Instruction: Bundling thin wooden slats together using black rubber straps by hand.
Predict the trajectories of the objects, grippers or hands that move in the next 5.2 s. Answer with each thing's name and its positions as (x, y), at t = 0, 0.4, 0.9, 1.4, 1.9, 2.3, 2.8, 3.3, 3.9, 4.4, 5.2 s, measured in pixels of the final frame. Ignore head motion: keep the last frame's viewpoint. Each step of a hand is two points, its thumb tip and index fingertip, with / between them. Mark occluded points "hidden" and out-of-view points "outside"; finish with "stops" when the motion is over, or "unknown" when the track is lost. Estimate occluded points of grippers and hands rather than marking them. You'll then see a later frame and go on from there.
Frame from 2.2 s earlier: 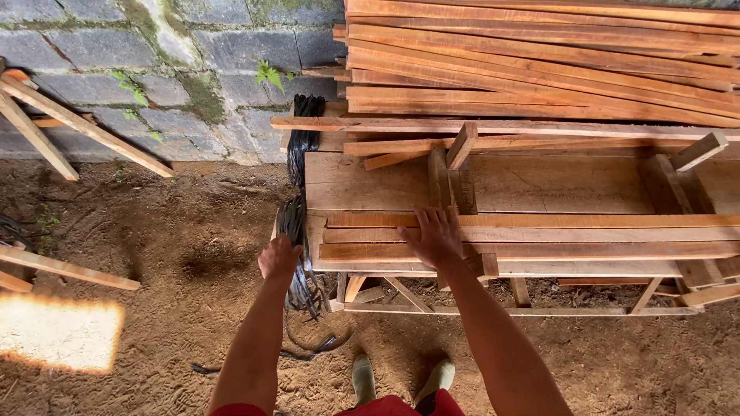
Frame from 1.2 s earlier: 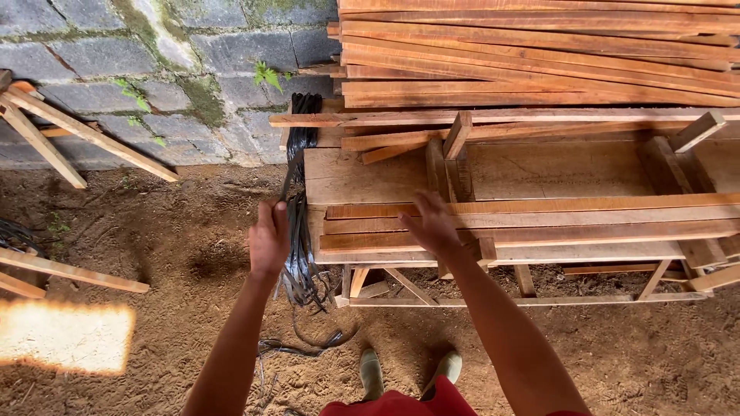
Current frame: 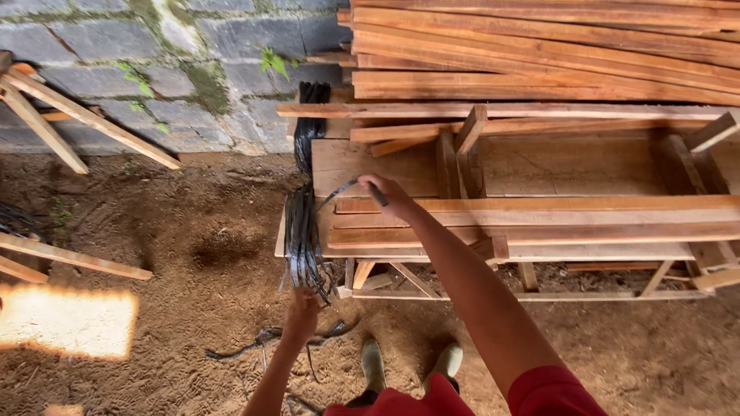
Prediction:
black rubber strap: (323, 205) (439, 254) (461, 190) (451, 175) (452, 172) (454, 191) (448, 201) (430, 199) (440, 201) (442, 206) (430, 215)
left hand: (313, 296)/(310, 292) (405, 291)/(412, 295) (456, 217)/(468, 214) (457, 161)/(462, 173) (459, 167)/(455, 176) (462, 180)/(457, 189) (439, 174)/(447, 191) (398, 188)/(405, 193) (417, 185)/(422, 187) (430, 179)/(439, 201) (436, 217)/(434, 236)
right hand: (364, 182)/(361, 179) (463, 173)/(455, 170) (468, 152)/(460, 163) (450, 163)/(443, 156) (461, 158)/(456, 157) (461, 152)/(464, 168) (459, 185)/(450, 180) (463, 188)/(455, 187) (448, 158)/(433, 166) (432, 163)/(438, 172) (406, 189)/(420, 200)

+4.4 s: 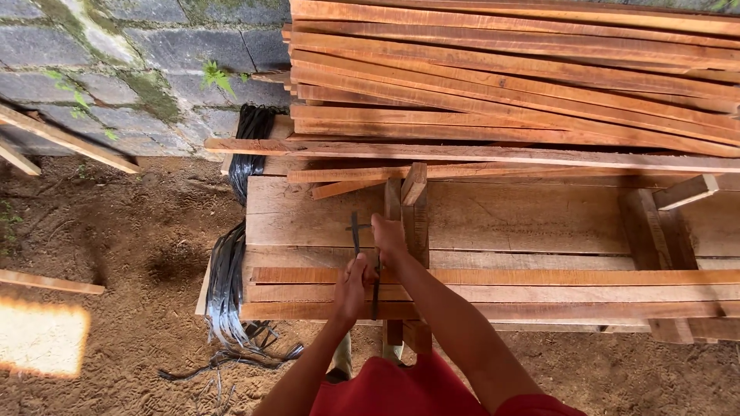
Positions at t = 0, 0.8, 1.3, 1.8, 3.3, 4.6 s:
black rubber strap: (376, 277) (367, 282) (369, 291) (370, 289) (365, 279) (371, 282)
left hand: (358, 252)/(367, 278) (366, 294)/(362, 318) (357, 286)/(356, 306) (358, 273)/(363, 293) (356, 277)/(360, 293) (367, 283)/(366, 301)
right hand: (373, 220)/(377, 233) (349, 244)/(364, 256) (349, 239)/(362, 252) (350, 249)/(359, 256) (351, 232)/(362, 248) (350, 234)/(363, 244)

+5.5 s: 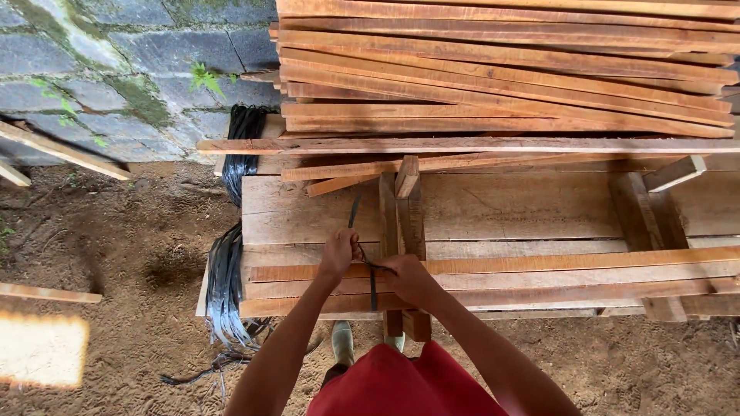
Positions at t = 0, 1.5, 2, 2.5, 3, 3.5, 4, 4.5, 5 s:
left hand: (354, 229)/(355, 243) (375, 255)/(373, 260) (381, 258)/(373, 256) (378, 258)/(371, 257) (377, 258)/(373, 259) (371, 273)/(364, 264) (373, 269)/(370, 263) (374, 268)/(369, 269) (373, 281)/(368, 284)
right hand: (384, 273)/(371, 266) (402, 245)/(389, 249) (349, 215)/(335, 221) (383, 264)/(373, 246) (379, 263)/(376, 255) (379, 266)/(376, 263) (374, 260)/(381, 267) (376, 258)/(382, 262) (363, 224)/(375, 231)

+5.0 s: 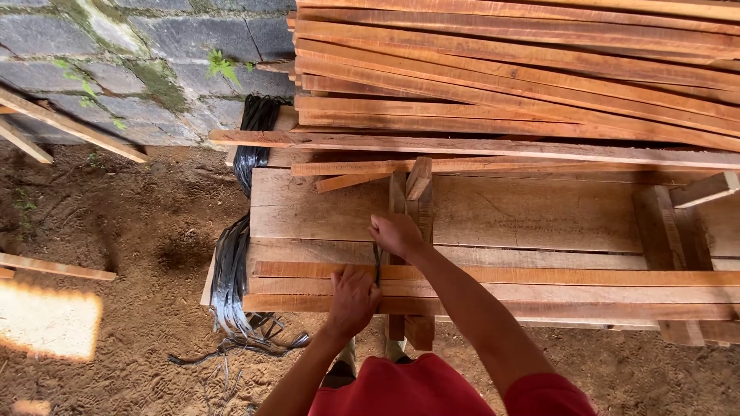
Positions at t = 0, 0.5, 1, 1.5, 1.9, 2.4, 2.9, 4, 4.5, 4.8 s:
black rubber strap: (378, 268) (374, 265) (377, 290) (378, 259) stops
black rubber strap: hidden hidden hidden hidden hidden (235, 250) (208, 258) (479, 316) (631, 239) (658, 206)
bundle of thin wooden slats: (538, 294) (534, 291) (540, 285) (520, 268) stops
left hand: (378, 285)/(374, 288) (372, 290)/(368, 296) (340, 279)/(339, 267) (297, 312)/(299, 303) (236, 281)/(235, 279) (244, 270)/(235, 271) (207, 276)/(202, 270) (515, 314)/(525, 306) (534, 268)/(530, 264) (590, 301)/(586, 255)
right hand: (371, 226)/(384, 234) (373, 221)/(382, 230) (342, 265)/(357, 266) (332, 300)/(342, 271) (331, 299)/(342, 269) (333, 298)/(342, 268) (333, 298)/(342, 267) (564, 342)/(552, 331) (704, 269)/(702, 245) (660, 231)/(658, 211)

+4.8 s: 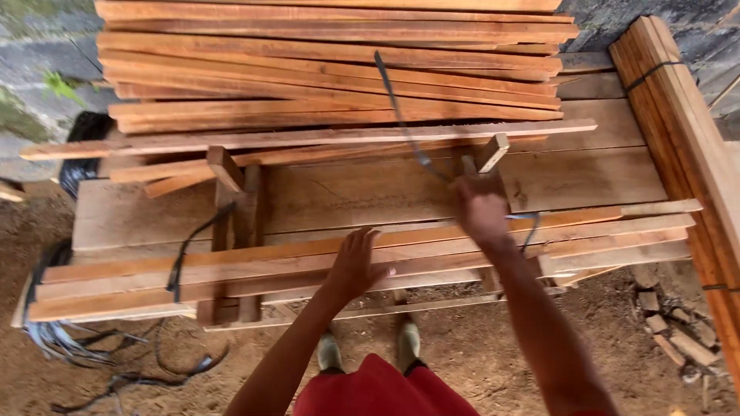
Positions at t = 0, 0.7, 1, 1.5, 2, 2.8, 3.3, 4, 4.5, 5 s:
black rubber strap: (453, 183) (443, 216) (443, 224) (436, 230) (436, 224) (494, 220) (429, 231) (505, 216) (479, 220) (490, 218)
bundle of thin wooden slats: (376, 257) (384, 257) (391, 248) stops
left hand: (389, 272)/(381, 231) (419, 283)/(417, 229) (425, 278)/(427, 247) (436, 283)/(435, 275) (438, 271)/(436, 277) (448, 271)/(440, 271) (437, 272)/(434, 272) (455, 275)/(453, 271) (482, 283)/(472, 289) (504, 284)/(504, 292)
right hand: (458, 204)/(455, 186) (447, 216)/(449, 220) (449, 223)/(446, 226) (444, 224)/(446, 224) (448, 224)/(447, 224) (442, 222)/(448, 223) (446, 232)/(445, 228) (440, 222)/(441, 223) (497, 222)/(491, 220) (512, 200)/(498, 200)

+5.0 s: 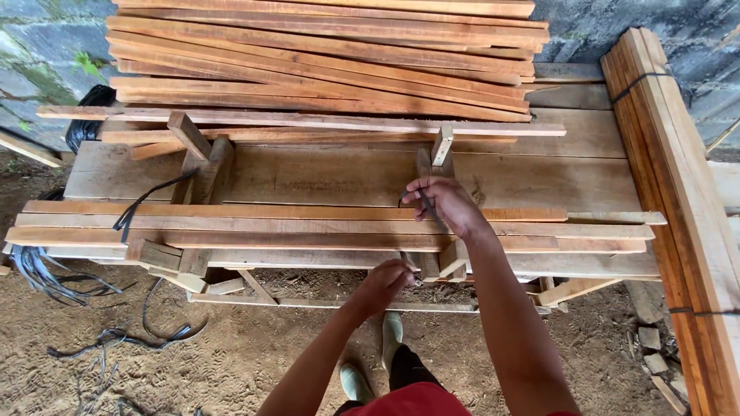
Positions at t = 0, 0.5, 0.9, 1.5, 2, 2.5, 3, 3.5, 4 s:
left hand: (411, 273)/(412, 282) (409, 210)/(415, 203) (403, 186)/(399, 183) (412, 189)/(410, 196) (411, 194)/(416, 208) (398, 184)/(410, 190) (362, 211)/(372, 218) (401, 184)/(414, 196) (405, 209)/(410, 223)
right hand: (423, 189)/(411, 188) (413, 188)/(411, 191) (411, 172)/(413, 177) (410, 162)/(411, 172) (433, 199)/(424, 194) (421, 199)/(414, 190) (426, 180)/(426, 188) (406, 172)/(404, 180) (396, 176)/(403, 191)

